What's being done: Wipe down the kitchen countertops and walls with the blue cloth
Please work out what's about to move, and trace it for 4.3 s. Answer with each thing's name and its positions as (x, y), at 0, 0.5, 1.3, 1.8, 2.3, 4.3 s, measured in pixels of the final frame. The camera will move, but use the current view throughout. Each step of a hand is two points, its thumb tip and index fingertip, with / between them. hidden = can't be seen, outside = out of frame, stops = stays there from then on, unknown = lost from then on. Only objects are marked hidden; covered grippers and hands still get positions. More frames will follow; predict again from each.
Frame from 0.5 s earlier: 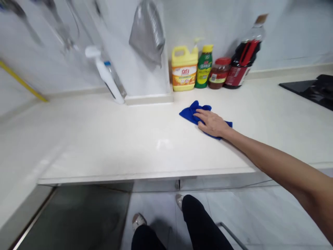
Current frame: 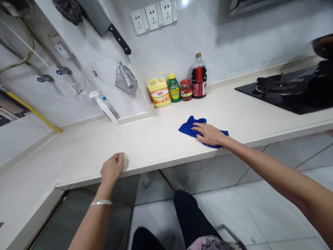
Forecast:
blue cloth: (202, 132) (205, 132) (196, 132) (161, 148) (153, 131) (164, 117)
right hand: (196, 136)/(190, 129) (198, 137)/(193, 129) (192, 136)/(185, 130) (155, 157)/(150, 148) (149, 136)/(146, 132) (159, 121)/(157, 117)

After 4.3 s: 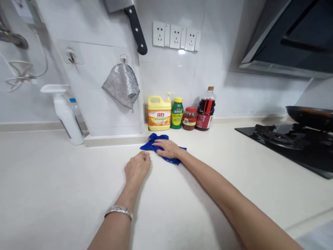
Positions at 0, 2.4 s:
blue cloth: (162, 148) (297, 188)
right hand: (156, 152)/(152, 145) (300, 192)/(284, 177)

